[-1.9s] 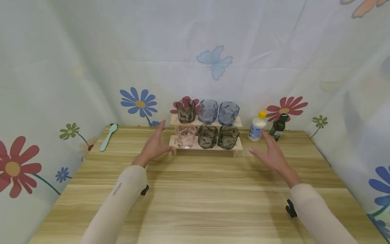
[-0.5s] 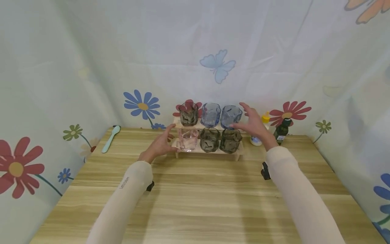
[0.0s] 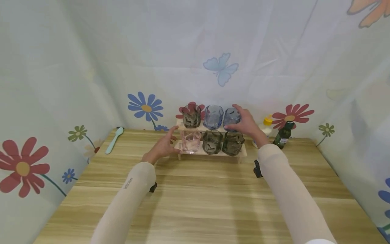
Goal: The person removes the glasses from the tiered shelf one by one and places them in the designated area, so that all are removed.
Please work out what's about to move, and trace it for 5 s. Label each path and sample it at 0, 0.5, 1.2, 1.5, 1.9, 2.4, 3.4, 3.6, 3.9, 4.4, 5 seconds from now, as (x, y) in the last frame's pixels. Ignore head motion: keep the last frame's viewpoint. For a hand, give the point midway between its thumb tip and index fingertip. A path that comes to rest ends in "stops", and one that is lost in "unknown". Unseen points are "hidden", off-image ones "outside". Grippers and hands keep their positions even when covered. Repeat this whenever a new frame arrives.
blue faceted glass: (233, 118) (233, 118) (233, 119) (233, 118) (239, 117) (246, 120) (261, 138) (263, 143) (264, 148) (265, 155) (264, 160)
right hand: (225, 115) (224, 116) (224, 116) (225, 114) (231, 112) (238, 115) (252, 133) (254, 137) (256, 143) (257, 150) (255, 155)

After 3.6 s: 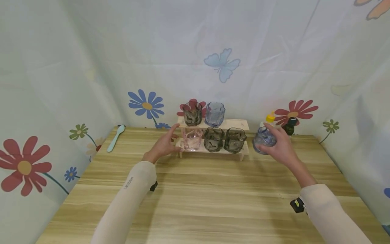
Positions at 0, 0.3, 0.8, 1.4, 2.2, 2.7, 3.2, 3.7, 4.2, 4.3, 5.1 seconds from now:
blue faceted glass: (265, 140) (266, 146) (267, 153) (266, 157) stops
right hand: (256, 134) (258, 140) (259, 148) (257, 153) (257, 156) (256, 151) (251, 130) (235, 117) (223, 113) (220, 112) (209, 110)

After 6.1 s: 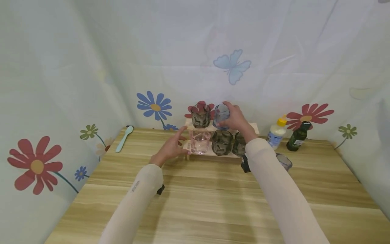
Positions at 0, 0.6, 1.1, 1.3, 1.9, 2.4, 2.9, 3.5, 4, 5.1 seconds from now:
blue faceted glass: (223, 116) (222, 116) (224, 116) (225, 115) (240, 113) (259, 120) (282, 131) (302, 144) (307, 153) (302, 164)
right hand: (217, 113) (216, 114) (218, 113) (219, 112) (233, 110) (251, 116) (274, 126) (294, 138) (299, 148) (292, 161)

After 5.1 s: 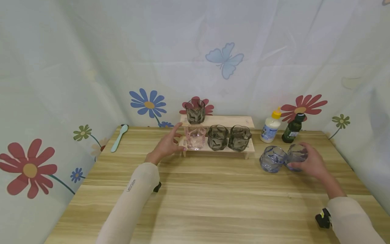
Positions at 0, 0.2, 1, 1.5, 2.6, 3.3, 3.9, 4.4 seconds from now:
right hand: (287, 153) (287, 154) (291, 148) (276, 131) (217, 110) (194, 107) (187, 109) (186, 109)

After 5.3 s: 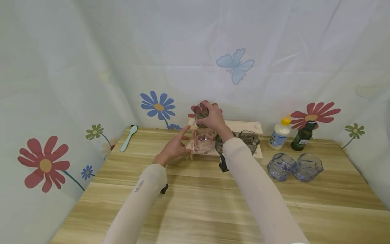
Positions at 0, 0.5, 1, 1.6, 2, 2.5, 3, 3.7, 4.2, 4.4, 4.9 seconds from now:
smoky gray faceted glass: (202, 115) (202, 115) (206, 108) (228, 105) (245, 108) (267, 116) (292, 124) (325, 137) (336, 149) (337, 154) (334, 163)
right hand: (195, 112) (195, 112) (199, 105) (220, 102) (237, 105) (258, 112) (284, 119) (317, 129) (330, 142) (330, 147) (326, 155)

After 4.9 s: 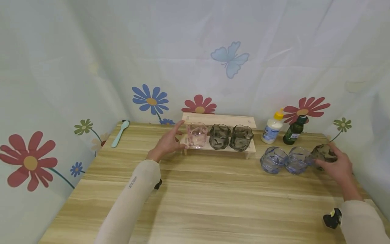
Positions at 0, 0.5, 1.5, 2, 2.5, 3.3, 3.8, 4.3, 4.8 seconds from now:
right hand: (316, 149) (312, 154) (312, 154) (317, 153) (310, 134) (267, 124) (241, 131) (234, 133) (232, 134)

